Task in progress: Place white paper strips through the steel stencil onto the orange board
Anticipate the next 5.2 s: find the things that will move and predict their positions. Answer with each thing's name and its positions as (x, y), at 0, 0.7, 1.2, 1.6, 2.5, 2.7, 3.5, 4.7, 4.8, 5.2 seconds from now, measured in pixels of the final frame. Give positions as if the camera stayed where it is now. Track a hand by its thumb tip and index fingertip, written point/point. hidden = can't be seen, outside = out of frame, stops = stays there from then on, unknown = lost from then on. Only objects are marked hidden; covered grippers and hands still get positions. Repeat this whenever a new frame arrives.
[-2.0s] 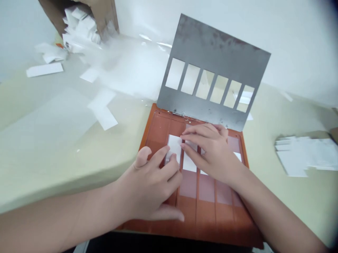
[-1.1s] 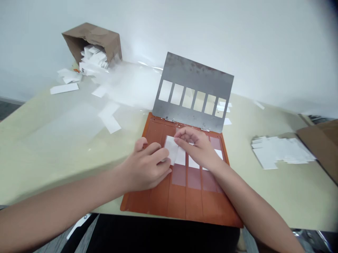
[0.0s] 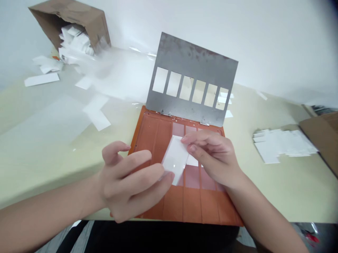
white paper strip with clear film wrap: (175, 160) (175, 161) (176, 162) (176, 163) (167, 163) (173, 158) (275, 143) hidden hidden hidden
left hand: (156, 172)/(162, 181) (159, 175)/(162, 183) (153, 171)/(164, 178) (150, 170)/(166, 179) (158, 156)/(149, 172) (164, 152)/(156, 166) (177, 132)/(173, 137) (164, 140)/(173, 134) (164, 143)/(176, 131) (168, 148)/(179, 127)
right hand: (186, 147)/(182, 146) (186, 148)/(182, 145) (188, 148)/(184, 143) (191, 149)/(187, 146) (180, 153)/(175, 154) (184, 145)/(179, 140) (265, 143)/(282, 135) (178, 162)/(181, 138) (177, 167)/(181, 140) (176, 165)/(180, 140)

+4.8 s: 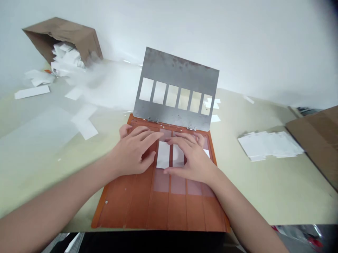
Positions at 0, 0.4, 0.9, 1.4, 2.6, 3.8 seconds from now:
left hand: (150, 150)/(161, 138) (154, 155)/(165, 134) (163, 171)/(167, 134) (162, 171)/(167, 135) (162, 169)/(163, 149) (162, 180)/(162, 151)
right hand: (162, 173)/(167, 147) (162, 171)/(166, 146) (163, 169)/(167, 147) (163, 169)/(167, 147) (164, 168)/(167, 145) (168, 163)/(171, 164)

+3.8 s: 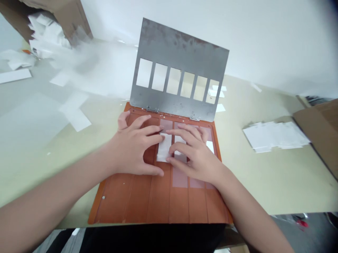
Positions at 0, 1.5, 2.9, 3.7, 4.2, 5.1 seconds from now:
left hand: (163, 174)/(162, 144) (161, 155)/(166, 134) (177, 195)/(168, 164) (179, 193)/(168, 164) stops
right hand: (169, 156)/(172, 157) (172, 145)/(172, 149) (171, 143)/(168, 144) (170, 143)/(168, 137) (169, 143)/(165, 129) (172, 138)/(168, 139)

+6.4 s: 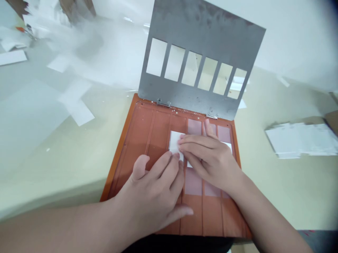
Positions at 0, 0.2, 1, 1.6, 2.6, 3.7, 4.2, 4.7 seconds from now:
white paper strip with clear film wrap: (176, 145) (176, 145) (176, 145) (176, 145) (177, 147) (284, 137) hidden hidden
left hand: (195, 202)/(180, 165) (193, 202)/(180, 166) (194, 204)/(180, 166) (191, 210)/(178, 176) (185, 206)/(176, 169) (194, 180)/(188, 163) (186, 143)/(189, 145) (183, 145)/(188, 148)
right hand: (189, 149)/(181, 154) (190, 148)/(181, 154) (191, 149)/(180, 155) (192, 149)/(179, 156) (187, 143)/(184, 135) (279, 128)/(271, 123) (234, 125)/(231, 120) (198, 169)/(203, 147)

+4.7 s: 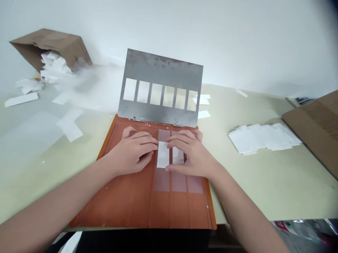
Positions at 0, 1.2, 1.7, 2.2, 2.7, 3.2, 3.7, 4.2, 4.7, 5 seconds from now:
left hand: (151, 149)/(157, 153) (162, 177)/(154, 163) (161, 161)/(154, 163) (160, 161)/(154, 163) (160, 165)/(152, 157) (161, 187)/(161, 169) (164, 197)/(165, 173) stops
right hand: (164, 168)/(169, 151) (166, 164)/(170, 165) (163, 166)/(167, 158) (168, 152)/(168, 156) (167, 152)/(167, 155) (168, 151)/(166, 153) (168, 150)/(167, 150) (168, 147)/(164, 138) (169, 144)/(164, 140) (169, 150)/(165, 152)

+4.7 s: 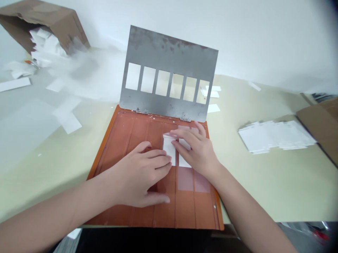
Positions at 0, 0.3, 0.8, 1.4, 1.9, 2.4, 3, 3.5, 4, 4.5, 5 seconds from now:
white paper strip with clear film wrap: (169, 150) (169, 150) (169, 150) (169, 150) (169, 150) (169, 150) (169, 150) (169, 150) (169, 151) (169, 151) (208, 132)
left hand: (171, 198)/(170, 170) (170, 198)/(170, 171) (173, 204)/(171, 167) (173, 205)/(170, 166) (172, 205)/(170, 165) (170, 209)/(168, 166) (173, 208)/(171, 168) (171, 207)/(170, 169) (169, 204)/(171, 168) (168, 196)/(169, 171) (170, 201)/(174, 178)
right hand: (176, 140)/(170, 135) (176, 146)/(171, 148) (174, 148)/(171, 153) (176, 149)/(170, 153) (176, 149)/(171, 152) (177, 150)/(170, 152) (177, 152)/(170, 154) (181, 148)/(176, 154) (179, 145)/(174, 143) (175, 144)/(176, 142) (213, 123)/(212, 120)

